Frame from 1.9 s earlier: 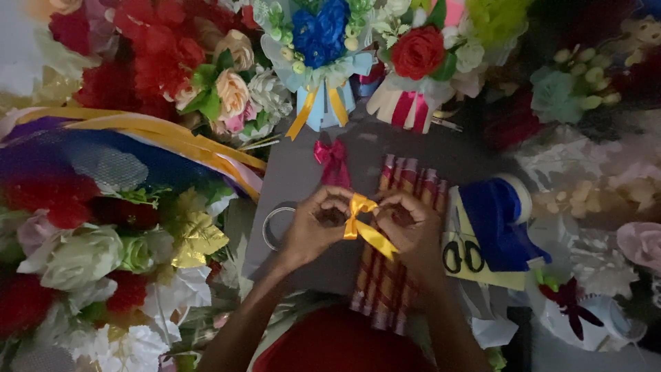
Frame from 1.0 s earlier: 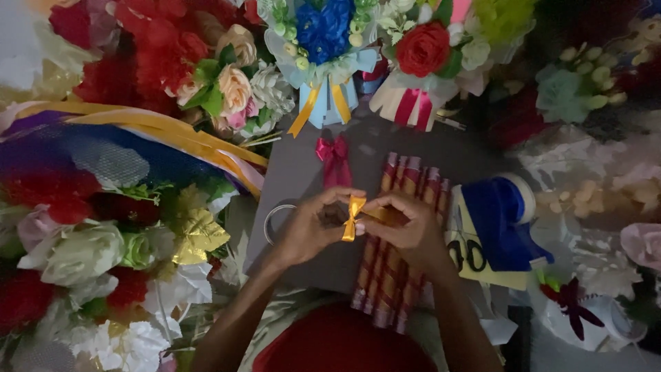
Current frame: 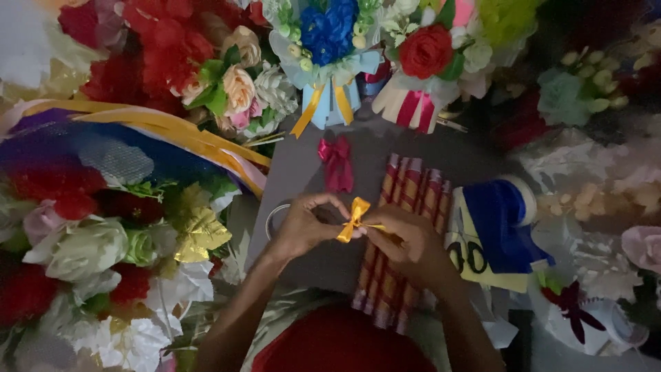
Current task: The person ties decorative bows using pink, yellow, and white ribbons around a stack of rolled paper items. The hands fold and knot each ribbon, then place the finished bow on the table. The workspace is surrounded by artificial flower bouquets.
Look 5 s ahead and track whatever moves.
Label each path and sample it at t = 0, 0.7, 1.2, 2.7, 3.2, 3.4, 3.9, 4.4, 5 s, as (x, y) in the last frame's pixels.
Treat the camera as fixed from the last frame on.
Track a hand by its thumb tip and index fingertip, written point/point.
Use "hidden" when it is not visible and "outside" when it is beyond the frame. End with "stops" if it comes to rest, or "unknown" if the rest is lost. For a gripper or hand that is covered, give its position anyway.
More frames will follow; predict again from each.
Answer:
yellow ribbon bow: (354, 221) (355, 219) (354, 205) (365, 212) (367, 214) (368, 211) (369, 212) (374, 210) (369, 201)
left hand: (355, 234)/(350, 217) (353, 221)/(353, 219) (358, 202)/(360, 213) (366, 203)/(361, 202) (363, 201)/(364, 206) (367, 203)/(364, 206) (364, 201)/(364, 205) (374, 223)/(360, 206) (364, 224)/(362, 222)
right hand: (366, 226)/(359, 226) (363, 228)/(362, 222) (366, 220)/(363, 219) (362, 208)/(367, 208) (361, 207)/(369, 204) (363, 205)/(369, 203) (367, 202)/(372, 203) (386, 194)/(384, 197) (381, 195)/(390, 188)

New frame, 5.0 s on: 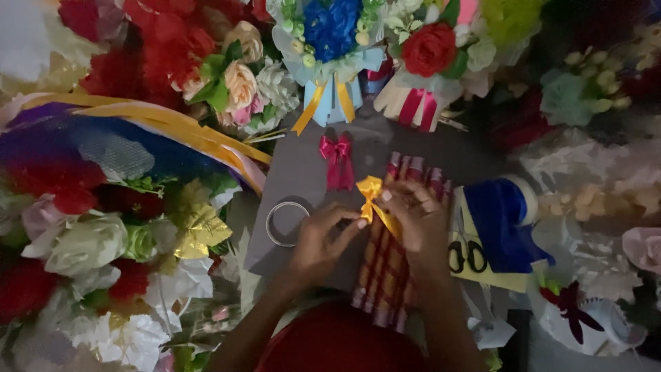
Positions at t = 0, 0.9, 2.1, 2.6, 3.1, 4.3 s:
yellow ribbon bow: (370, 200) (365, 196) (339, 181) (333, 155) (336, 150) (331, 153)
left hand: (365, 223)/(363, 221) (352, 217)/(354, 214) (325, 184)/(334, 174) (321, 157)/(327, 142) (332, 154)/(327, 134) (259, 217)/(260, 209)
right hand: (382, 194)/(390, 188) (361, 220)/(368, 217) (355, 186)/(361, 164) (349, 161)/(350, 158) (350, 160)/(354, 163) (221, 137)/(229, 135)

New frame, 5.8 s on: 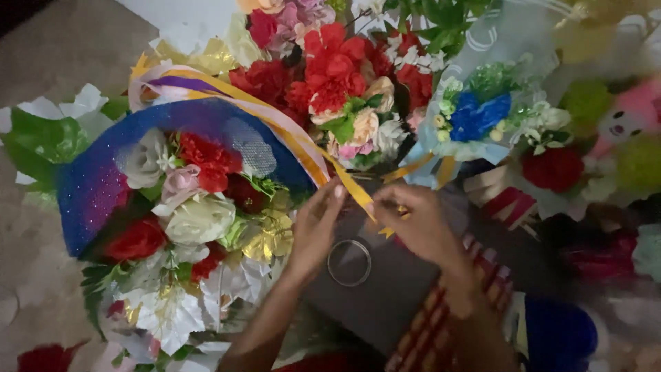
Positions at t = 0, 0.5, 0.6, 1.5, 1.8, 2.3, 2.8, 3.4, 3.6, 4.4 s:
yellow ribbon strip: (336, 168) (418, 265) (428, 281) (474, 302) (463, 363) (461, 327) (470, 319) (463, 320) (459, 323) (486, 350)
left hand: (343, 191)/(348, 178) (360, 179)/(378, 178) (374, 185)/(390, 187) (459, 307)/(468, 279) (473, 322)/(478, 279) (453, 303)/(445, 308) (467, 323)/(461, 337) (465, 293)/(470, 290) (492, 285)/(498, 287) (517, 273)/(529, 265)

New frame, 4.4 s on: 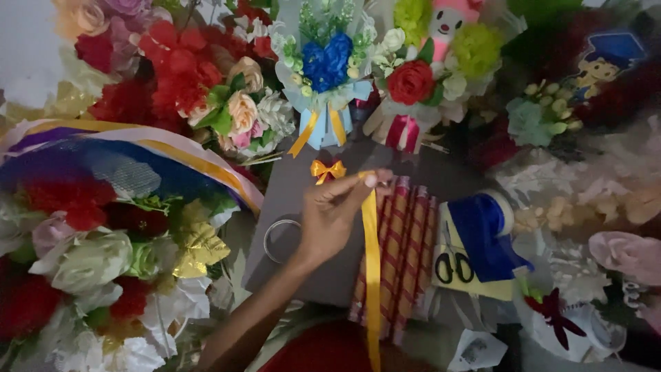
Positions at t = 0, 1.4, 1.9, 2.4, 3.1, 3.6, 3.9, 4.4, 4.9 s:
yellow ribbon strip: (372, 258) (362, 254) (364, 247) (365, 244) (359, 246) (360, 246) (368, 242) (387, 179) (395, 184)
left hand: (373, 182)/(386, 171) (366, 192)/(372, 210) (366, 194)/(376, 196) (376, 193)/(382, 202) (362, 199)/(358, 223) (355, 215)/(341, 235) (362, 220)/(346, 248) (358, 229)/(358, 253) (379, 238)/(384, 252)

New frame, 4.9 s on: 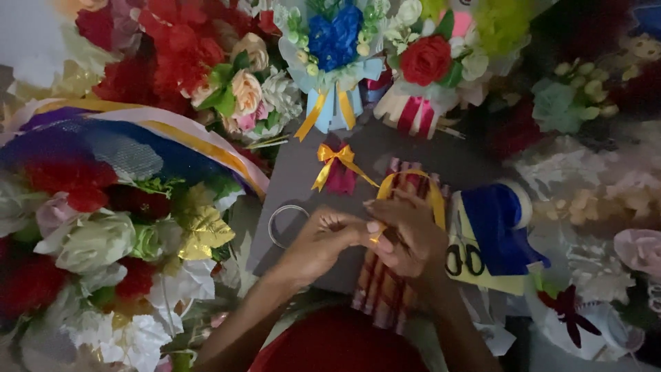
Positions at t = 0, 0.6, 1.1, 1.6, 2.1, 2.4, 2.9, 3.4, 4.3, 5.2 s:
yellow ribbon strip: (405, 173) (408, 179) (386, 205) (386, 204) (394, 230) (421, 186) (396, 211) (391, 221) (377, 222) (374, 208)
left hand: (385, 231)/(390, 246) (380, 211)/(404, 225) (400, 209)/(398, 181) (398, 189)/(394, 154) (389, 193)/(382, 166) (395, 238)/(397, 198) (403, 268)/(402, 232) (399, 266)/(401, 230) (397, 245)/(391, 205) (385, 204)/(384, 164)
right hand: (380, 246)/(370, 222) (390, 234)/(376, 226) (384, 238)/(372, 247) (390, 245)/(377, 244) (420, 280)/(409, 298) (458, 148)/(434, 153) (413, 131)/(404, 137) (390, 149)/(385, 157) (379, 241)/(372, 217) (382, 268)/(379, 264)

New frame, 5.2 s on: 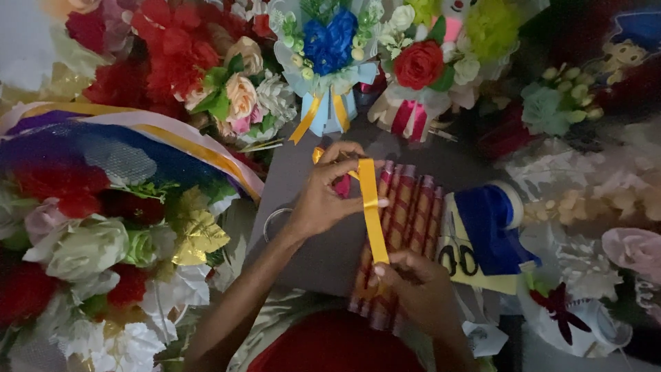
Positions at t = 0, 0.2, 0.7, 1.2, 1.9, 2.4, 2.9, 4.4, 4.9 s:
yellow ribbon strip: (371, 209) (373, 211) (374, 214) (383, 234) (396, 220) (381, 235) (363, 223) (380, 229) (373, 214)
left hand: (382, 204)/(380, 164) (382, 203)/(382, 164) (384, 201)/(382, 163) (385, 219)/(380, 185) (401, 259)/(397, 233) (397, 259)/(393, 223) (385, 243)/(378, 207) (394, 251)/(390, 216) (388, 226)/(381, 195)
right hand: (379, 268)/(375, 264) (386, 276)/(385, 277) (383, 285)/(385, 293) (439, 294)/(438, 303) (406, 164)/(405, 173) (393, 210)/(377, 203) (391, 240)/(392, 214) (370, 239)/(376, 206) (369, 239)/(367, 235)

